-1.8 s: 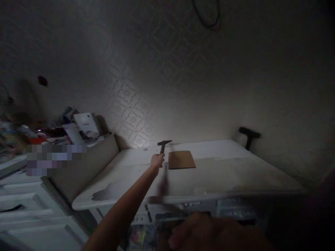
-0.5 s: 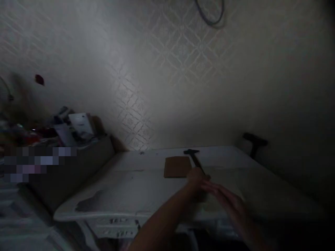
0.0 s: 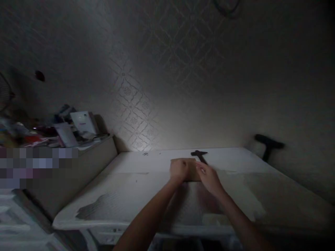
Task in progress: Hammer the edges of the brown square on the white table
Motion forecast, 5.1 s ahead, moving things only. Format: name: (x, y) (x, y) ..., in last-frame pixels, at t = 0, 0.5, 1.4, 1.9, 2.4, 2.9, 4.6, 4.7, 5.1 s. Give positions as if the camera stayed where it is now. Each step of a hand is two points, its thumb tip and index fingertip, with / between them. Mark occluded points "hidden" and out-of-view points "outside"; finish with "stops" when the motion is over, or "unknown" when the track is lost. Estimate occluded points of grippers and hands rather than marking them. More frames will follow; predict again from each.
dark hammer: (203, 160) (203, 160) (203, 160) (203, 160) (203, 160) (203, 160) hidden (198, 163) (181, 158)
brown square board: (188, 169) (188, 169) (188, 169) (188, 169) (188, 169) (188, 169) (185, 169) (185, 167) (182, 163)
right hand: (197, 166)/(193, 163) (185, 169)/(184, 165) stops

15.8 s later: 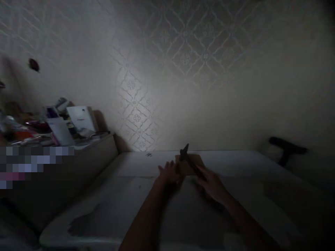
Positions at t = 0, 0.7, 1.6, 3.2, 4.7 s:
dark hammer: hidden (192, 167) (193, 166) hidden (202, 164)

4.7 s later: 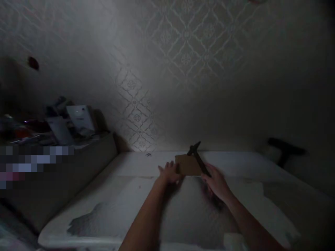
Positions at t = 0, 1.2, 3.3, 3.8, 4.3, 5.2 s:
dark hammer: (202, 165) (219, 172) (218, 174) stops
left hand: (184, 175)/(178, 163) (182, 164)/(177, 163) (153, 164)/(156, 163) (175, 162)/(177, 160) (180, 158)/(178, 158) (181, 166)/(179, 164)
right hand: (202, 174)/(200, 164) (220, 172)/(219, 167) (193, 176)/(192, 169) (191, 176)/(192, 169) (189, 173)/(187, 167) (187, 179)/(184, 172)

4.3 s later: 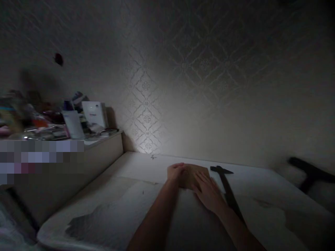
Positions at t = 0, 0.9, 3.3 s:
dark hammer: (228, 190) (228, 190) (245, 154)
left hand: (187, 166)/(185, 165) (187, 175)/(186, 171) (212, 198)/(203, 180)
right hand: (196, 184)/(193, 177) (194, 190)/(191, 182) (228, 170)/(234, 163)

